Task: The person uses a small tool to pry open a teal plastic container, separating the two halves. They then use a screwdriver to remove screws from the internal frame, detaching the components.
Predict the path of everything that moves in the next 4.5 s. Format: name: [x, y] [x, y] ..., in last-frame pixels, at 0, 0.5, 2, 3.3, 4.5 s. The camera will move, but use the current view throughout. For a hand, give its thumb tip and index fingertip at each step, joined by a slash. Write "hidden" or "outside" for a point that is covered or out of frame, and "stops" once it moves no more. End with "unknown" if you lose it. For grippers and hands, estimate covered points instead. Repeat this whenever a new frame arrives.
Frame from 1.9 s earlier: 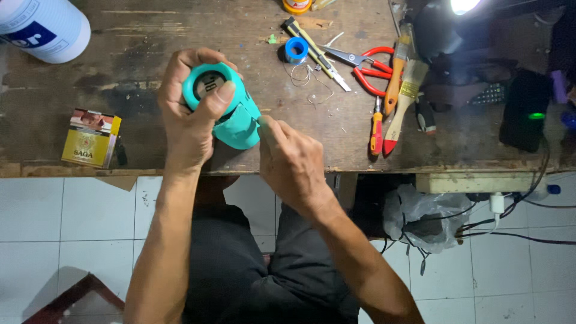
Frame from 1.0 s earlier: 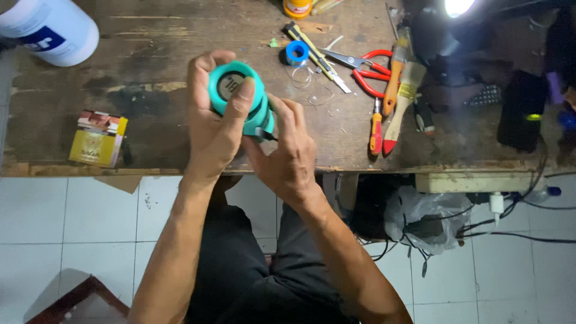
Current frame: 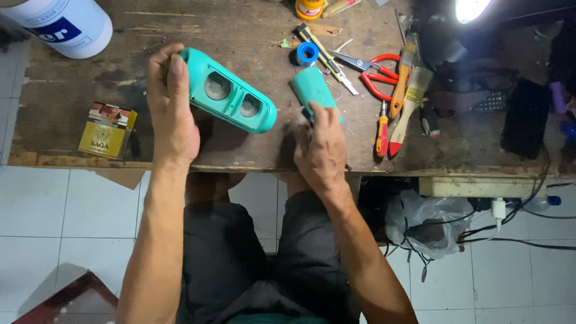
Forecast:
teal speaker body: [227, 92] [239, 110] [234, 96] stops
thin metal pry tool: [308, 115] [348, 139] [326, 128] stops
small red and yellow screwdriver: [382, 131] [382, 131] [331, 115] [312, 103] [307, 96]
left hand: [177, 64]/[183, 54] [198, 96]/[197, 82] [211, 107]/[196, 90] [223, 115]/[195, 82] [238, 116]/[194, 78]
right hand: [304, 128]/[311, 103] [299, 123]/[293, 108] [335, 122]/[334, 109] [320, 115]/[318, 99] [309, 116]/[314, 94]

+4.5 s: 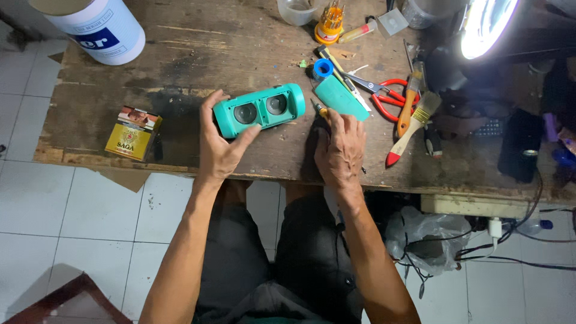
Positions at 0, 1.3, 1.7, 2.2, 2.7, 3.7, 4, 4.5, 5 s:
long screwdriver with black and white handle: [429, 126] [457, 130] [473, 159] [328, 208] [315, 202] [407, 138] [395, 107] [369, 111] [373, 98]
left hand: [259, 128]/[220, 91] [261, 133]/[227, 105] [261, 132]/[230, 101] [260, 132]/[230, 102] [261, 133]/[232, 103] [258, 128]/[224, 99] stops
right hand: [322, 132]/[329, 112] [465, 141]/[473, 137] [490, 180]/[497, 172] [344, 235]/[366, 236] [332, 230]/[348, 230] [412, 155]/[414, 148] [389, 129]/[392, 117] [342, 143]/[345, 139] [346, 128]/[347, 124]

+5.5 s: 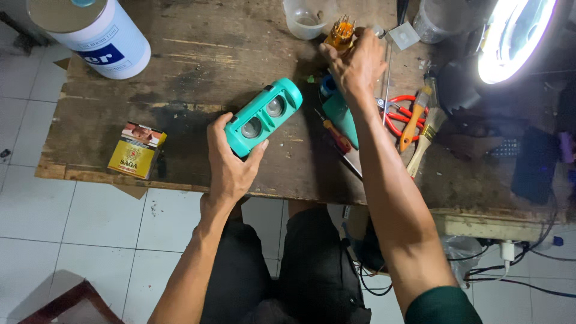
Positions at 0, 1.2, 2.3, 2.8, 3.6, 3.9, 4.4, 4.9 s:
small red and yellow screwdriver: [336, 134] [336, 134] hidden [325, 143] [341, 144] [336, 151] hidden hidden
orange screwdriver bit holder: [340, 37] [304, 73] stops
left hand: [263, 142]/[232, 117] [256, 139]/[222, 117] stops
right hand: [321, 45]/[362, 33] [304, 83]/[313, 55] [330, 109]/[330, 105] [336, 116]/[331, 113] [345, 109]/[341, 111] [338, 94]/[336, 97] [321, 71]/[326, 73] [320, 76]/[318, 75]

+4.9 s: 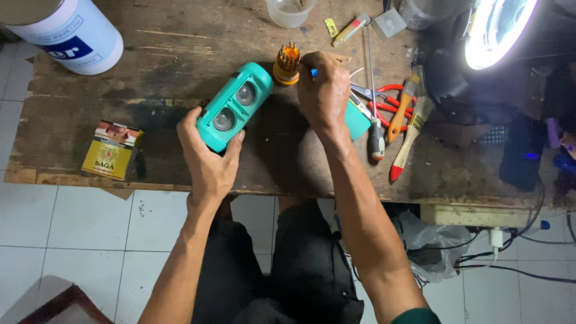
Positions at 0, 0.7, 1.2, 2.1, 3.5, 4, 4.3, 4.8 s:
orange screwdriver bit holder: [287, 65] [288, 64] [288, 59] [288, 56] [290, 58] stops
right hand: [304, 65]/[302, 65] [283, 75]/[307, 61] [277, 66]/[304, 51] [285, 66]/[299, 51] [285, 65]/[301, 47] [296, 66]/[311, 55] [285, 68]/[307, 53] [280, 63]/[303, 50]

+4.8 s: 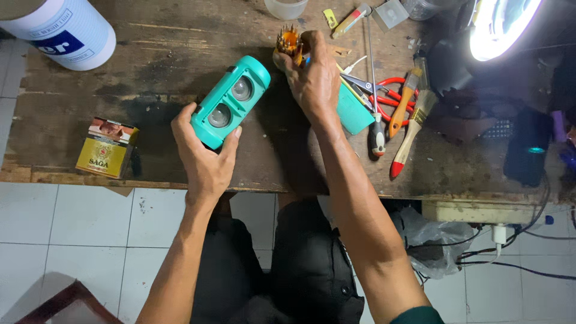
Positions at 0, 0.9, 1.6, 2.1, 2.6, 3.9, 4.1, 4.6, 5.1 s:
curved teal cover: [355, 111] [355, 111] [355, 111] [339, 121] [367, 96] [329, 123] [333, 129] [333, 129] [364, 91]
long screwdriver with black and white handle: [377, 116] [377, 116] [377, 116] [377, 116] [377, 116] [377, 116] [380, 114] [400, 104] [404, 138]
orange-handled paintbrush: [404, 101] [404, 101] [404, 101] [404, 101] [404, 101] [404, 101] [394, 113] [418, 121] [415, 120]
pale paintbrush with red tip: [412, 132] [412, 132] [412, 132] [412, 132] [412, 132] [412, 132] [412, 132] [426, 137] [428, 136]
red-handled scissors: [374, 87] [374, 87] [374, 87] [374, 87] [374, 87] [374, 87] [360, 102] [387, 93] [392, 102]
red-handled cutting pliers: [388, 107] [388, 107] [388, 107] [388, 107] [388, 107] [388, 107] [364, 119] [386, 108] [401, 127]
right hand: [277, 56]/[301, 42] [277, 57]/[298, 47] [296, 76]/[301, 41] [326, 135]/[328, 111] [366, 110]/[370, 100] [337, 146]/[339, 120] [363, 134]/[363, 119] [370, 120]/[376, 109] [343, 102]/[358, 84]

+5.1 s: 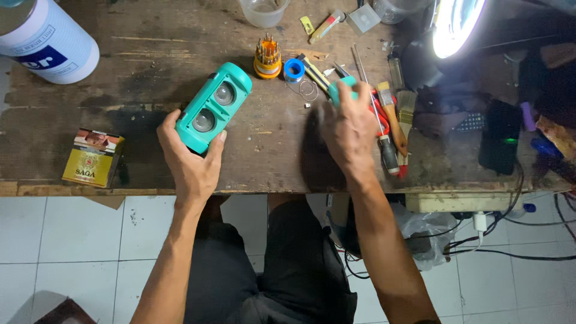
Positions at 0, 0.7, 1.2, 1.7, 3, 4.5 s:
teal speaker body: [213, 107] [213, 108] [205, 102] [198, 98] stops
curved teal cover: [343, 92] [355, 109] stops
orange screwdriver bit holder: [267, 59] [267, 59] [283, 63] [300, 73] [297, 78] [291, 79]
left hand: [222, 133]/[178, 111] [220, 132]/[179, 113] [218, 131]/[173, 111] [208, 127]/[160, 107] [295, 91]/[289, 74] [295, 93]/[277, 72]
right hand: [323, 103]/[336, 85] [281, 81]/[293, 59] [278, 69]/[280, 58] [297, 79]/[297, 76] [284, 90]/[300, 67] [287, 91]/[297, 73]

